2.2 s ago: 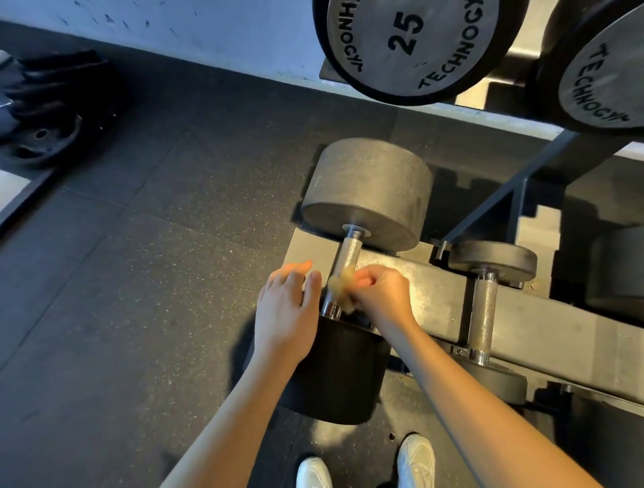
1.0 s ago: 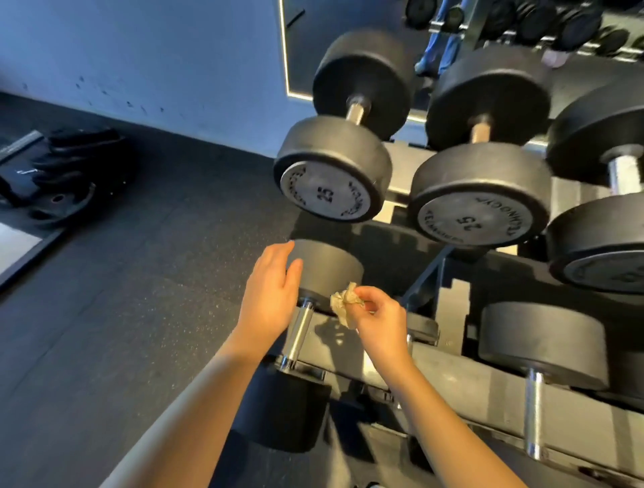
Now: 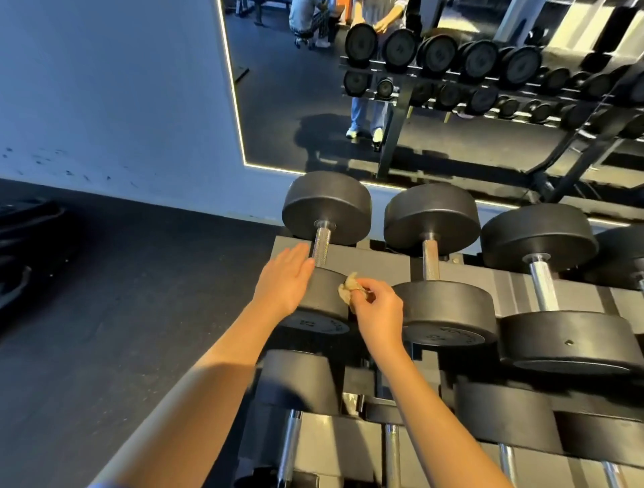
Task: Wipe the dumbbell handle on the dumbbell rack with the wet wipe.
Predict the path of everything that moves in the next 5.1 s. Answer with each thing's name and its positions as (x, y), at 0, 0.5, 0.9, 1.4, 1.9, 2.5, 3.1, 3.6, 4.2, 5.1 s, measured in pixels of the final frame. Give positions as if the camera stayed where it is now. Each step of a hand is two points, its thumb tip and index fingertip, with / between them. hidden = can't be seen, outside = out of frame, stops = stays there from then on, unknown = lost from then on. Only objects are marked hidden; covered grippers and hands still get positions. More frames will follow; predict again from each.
crumpled yellowish wet wipe: (350, 288) (345, 258) (323, 234) (315, 245) (312, 251) (318, 246) (316, 245) (319, 246) (327, 255) (425, 248)
left hand: (311, 258)/(312, 253) (297, 243)/(300, 257) (299, 240)/(289, 244) (293, 245)/(282, 241) (296, 245)/(289, 244) (321, 241)/(318, 228) (316, 239)/(318, 241) (310, 242)/(313, 244) (318, 246)/(315, 251) (417, 240)/(420, 242)
right hand: (355, 286)/(355, 277) (348, 254)/(345, 249) (331, 228)/(329, 227) (322, 239)/(320, 241) (319, 249)/(316, 252) (321, 240)/(317, 239) (348, 224)/(355, 193) (348, 225)/(355, 193) (350, 224)/(355, 196) (463, 262)/(469, 256)

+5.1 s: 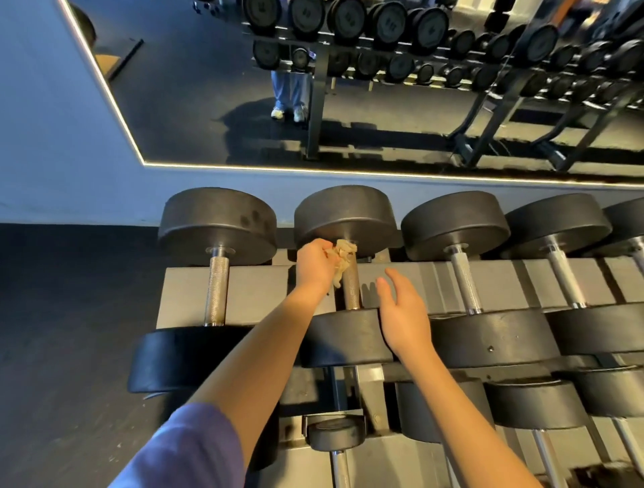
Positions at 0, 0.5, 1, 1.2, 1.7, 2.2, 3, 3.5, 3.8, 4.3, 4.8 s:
crumpled yellowish wet wipe: (342, 259) (347, 292) (353, 279) (358, 284) (351, 256) (344, 256) (357, 290) (459, 267) (466, 280) (467, 271) (464, 259)
left hand: (332, 252)/(336, 253) (342, 296)/(339, 299) (346, 277)/(345, 282) (352, 283)/(352, 283) (331, 228)/(327, 203) (329, 229)/(325, 205) (337, 237)/(327, 209) (413, 278)/(400, 255) (421, 282)/(403, 261) (422, 281)/(404, 261) (422, 284)/(394, 279)
right hand: (379, 279)/(388, 266) (380, 280)/(386, 268) (381, 279)/(385, 268) (370, 284)/(375, 261) (358, 250)/(357, 242) (351, 256)/(352, 253) (356, 296)/(362, 291) (462, 267)/(459, 264) (477, 279)/(476, 284) (471, 280)/(478, 287) (468, 259)/(468, 257)

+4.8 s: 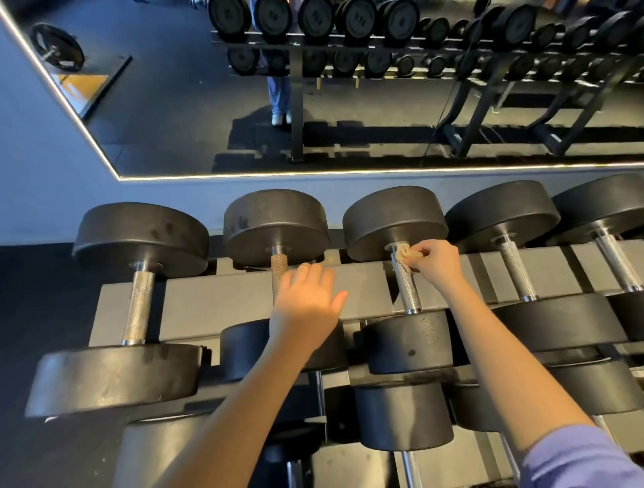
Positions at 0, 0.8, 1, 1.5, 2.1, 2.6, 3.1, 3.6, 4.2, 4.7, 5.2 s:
crumpled yellowish wet wipe: (404, 257) (402, 277) (412, 285) (408, 269) (396, 285) (397, 282) (423, 286) (491, 281) (510, 264) (508, 268) (514, 274)
left hand: (341, 288)/(322, 283) (348, 283)/(344, 264) (387, 275)/(387, 259) (404, 266)/(403, 255) (396, 281)/(394, 284) (396, 278)/(394, 282) (417, 278)/(413, 286) (487, 272)/(486, 276) (506, 253)/(508, 257) (508, 261)/(509, 264) (509, 266)/(516, 271)
right hand: (407, 256)/(408, 255) (408, 278)/(409, 276) (414, 289)/(416, 286) (425, 276)/(417, 261) (446, 280)/(432, 284) (444, 284)/(431, 286) (502, 285)/(488, 282) (566, 271)/(551, 270) (569, 268)/(561, 267) (564, 270)/(553, 270) (562, 271)/(553, 270)

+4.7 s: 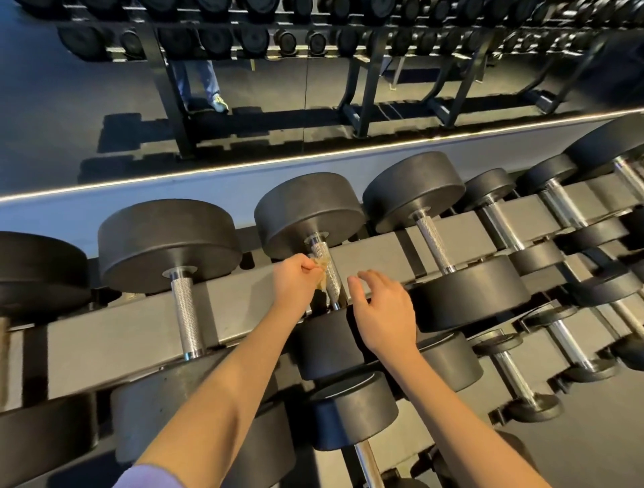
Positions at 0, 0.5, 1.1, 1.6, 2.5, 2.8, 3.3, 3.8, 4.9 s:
crumpled yellowish wet wipe: (320, 274) (323, 280) (326, 285) (329, 293) (320, 257) (319, 251) (323, 254) (342, 281) (443, 239)
left hand: (319, 266)/(320, 269) (320, 272)/(323, 278) (324, 277)/(323, 277) (330, 288)/(327, 291) (298, 227)/(293, 198) (295, 226)/(292, 196) (297, 228)/(291, 197) (310, 233)/(293, 204) (391, 262)/(369, 252)
right hand: (352, 275)/(356, 271) (350, 277)/(355, 271) (350, 276)/(355, 273) (360, 280)/(354, 274) (326, 253)/(324, 255) (332, 247)/(329, 255) (331, 252)/(328, 253) (349, 276)/(346, 274) (453, 236)/(447, 237)

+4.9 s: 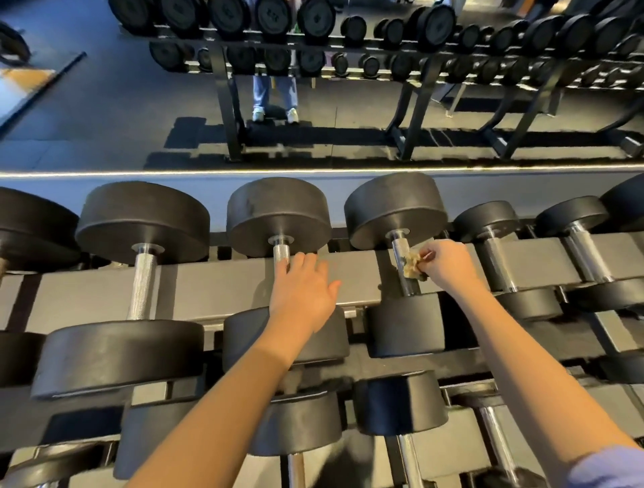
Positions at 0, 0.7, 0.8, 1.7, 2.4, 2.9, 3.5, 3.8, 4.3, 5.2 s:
crumpled yellowish wet wipe: (413, 265) (399, 244) (397, 241) (407, 274) (426, 263) (405, 247) (405, 254) (411, 280) (413, 279) (497, 253)
left hand: (336, 275)/(323, 263) (340, 272)/(324, 258) (341, 272)/(323, 260) (340, 271)/(328, 260) (421, 259)/(421, 253) (402, 240)/(399, 239) (404, 247)/(402, 247) (408, 273)/(406, 272) (412, 275)/(406, 278) (499, 262)/(474, 246)
right hand: (423, 263)/(417, 263) (405, 239)/(404, 241) (404, 234)/(404, 233) (414, 270)/(411, 272) (432, 265)/(422, 253) (441, 266)/(431, 265) (443, 266)/(433, 266) (444, 267)/(432, 267) (440, 269)/(430, 265) (509, 253)/(505, 255)

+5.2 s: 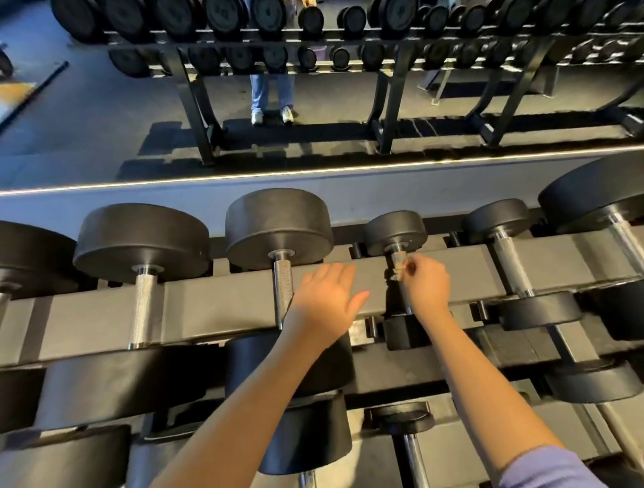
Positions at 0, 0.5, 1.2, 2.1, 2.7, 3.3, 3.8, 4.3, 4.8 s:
crumpled yellowish wet wipe: (399, 269) (408, 279) (408, 282) (399, 262) (413, 292) (404, 255) (410, 265) (412, 276) (406, 277)
left hand: (365, 288)/(352, 268) (362, 290)/(342, 287) (363, 287)/(347, 278) (355, 282)/(341, 276) (407, 290)/(406, 275) (407, 253)/(405, 250) (408, 263)/(405, 256) (404, 268)/(404, 273) (399, 276)/(402, 281)
right hand: (411, 269)/(408, 271) (417, 280)/(417, 283) (414, 282)/(412, 283) (409, 257)/(405, 260) (419, 295)/(417, 290) (431, 292)/(424, 285) (428, 290)/(416, 294) stops

